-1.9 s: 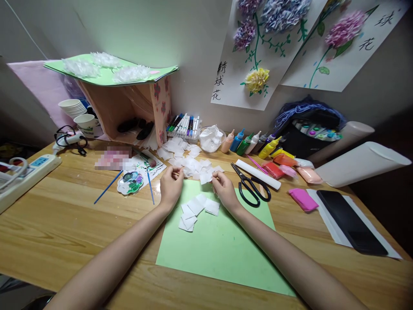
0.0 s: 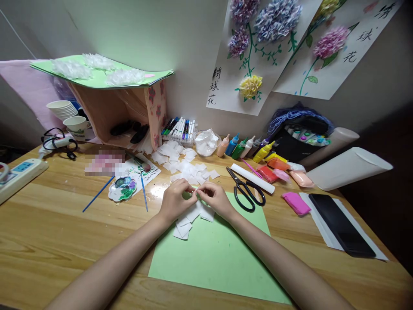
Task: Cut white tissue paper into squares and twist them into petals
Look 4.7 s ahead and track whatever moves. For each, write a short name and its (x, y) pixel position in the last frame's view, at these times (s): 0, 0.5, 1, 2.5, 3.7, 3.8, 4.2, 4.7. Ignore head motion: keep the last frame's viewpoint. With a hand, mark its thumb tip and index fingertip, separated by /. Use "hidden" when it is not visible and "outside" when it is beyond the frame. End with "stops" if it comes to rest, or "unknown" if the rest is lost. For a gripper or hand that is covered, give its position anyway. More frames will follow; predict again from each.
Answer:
white tissue paper square: (196, 190) (196, 190) (196, 190) (197, 190) (197, 189) (197, 189) (197, 188) (197, 182)

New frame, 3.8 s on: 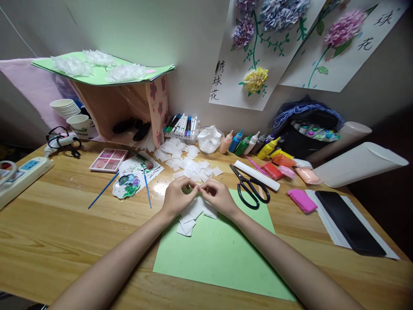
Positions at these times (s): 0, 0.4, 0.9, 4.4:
left hand: (197, 187)/(198, 189) (198, 186)/(199, 189) (195, 182)/(194, 185) (208, 209)/(213, 207)

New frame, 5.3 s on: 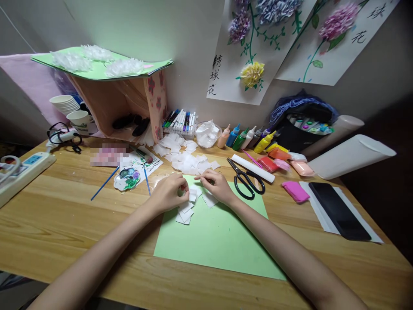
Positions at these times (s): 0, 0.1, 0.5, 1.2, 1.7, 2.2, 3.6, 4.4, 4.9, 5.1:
folded white tissue paper piece: (193, 194) (194, 191) (196, 178) (198, 179) (198, 178) (197, 179) (198, 179) (202, 173) (224, 165) (232, 165)
left hand: (187, 192)/(187, 193) (188, 189)/(188, 189) (194, 176)/(192, 177) (192, 179)/(192, 180) (192, 178)/(191, 179) (191, 177)/(190, 179) (193, 174)/(193, 177) (206, 176)/(202, 179) (223, 164)/(217, 165) (233, 160)/(223, 166)
right hand: (201, 178)/(195, 180) (201, 178)/(196, 180) (202, 178)/(200, 174) (202, 176)/(204, 179) (202, 178)/(203, 179) (202, 178)/(203, 182) (199, 181)/(200, 177) (203, 172)/(204, 176) (230, 165)/(229, 167) (241, 163)/(239, 165)

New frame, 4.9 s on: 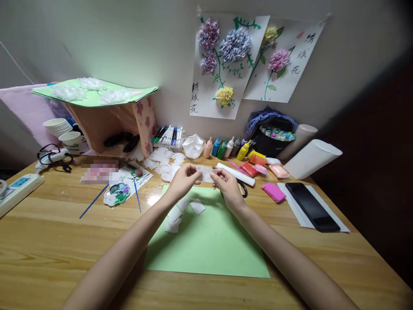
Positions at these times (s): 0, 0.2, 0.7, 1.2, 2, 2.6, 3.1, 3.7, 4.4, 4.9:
black-handled scissors: (241, 187) (241, 187) (222, 182) (211, 188) (213, 186) (213, 186) (212, 187) (212, 184) stops
folded white tissue paper piece: (206, 174) (213, 174) (206, 159) (199, 151) (207, 158) (206, 158) (205, 159) stops
left hand: (204, 173)/(200, 174) (212, 169)/(206, 175) (201, 156)/(195, 165) (194, 149)/(191, 158) (204, 155)/(201, 164) (203, 156)/(197, 166) (202, 156)/(196, 165) (203, 157)/(200, 165) stops
right hand: (210, 174)/(211, 175) (220, 170)/(220, 173) (224, 187)/(228, 184) (220, 180)/(202, 193) (219, 178)/(205, 193) (214, 182)/(206, 195) (215, 184)/(206, 194) (215, 183)/(206, 194) (217, 182)/(207, 193) (213, 183)/(210, 191)

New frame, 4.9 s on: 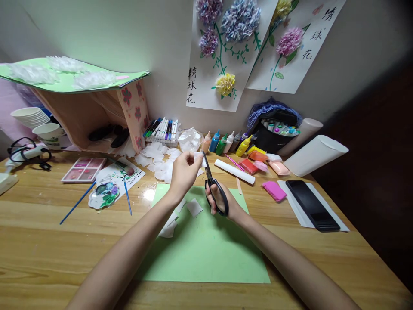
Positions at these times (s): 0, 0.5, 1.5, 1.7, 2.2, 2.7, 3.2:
folded white tissue paper piece: (200, 158) (195, 157) (178, 190) (180, 190) (182, 189) (184, 193) (182, 193)
left hand: (202, 155)/(198, 164) (203, 154)/(196, 162) (177, 187)/(178, 181) (179, 188)/(177, 181) (178, 187)/(176, 182) (184, 193)/(185, 191) (183, 192)/(186, 193)
right hand: (212, 185)/(207, 192) (212, 175)/(209, 194) (178, 192)/(181, 194) (183, 190)/(185, 192) (185, 190)/(187, 192) (185, 190)/(184, 193) (183, 193)/(184, 193)

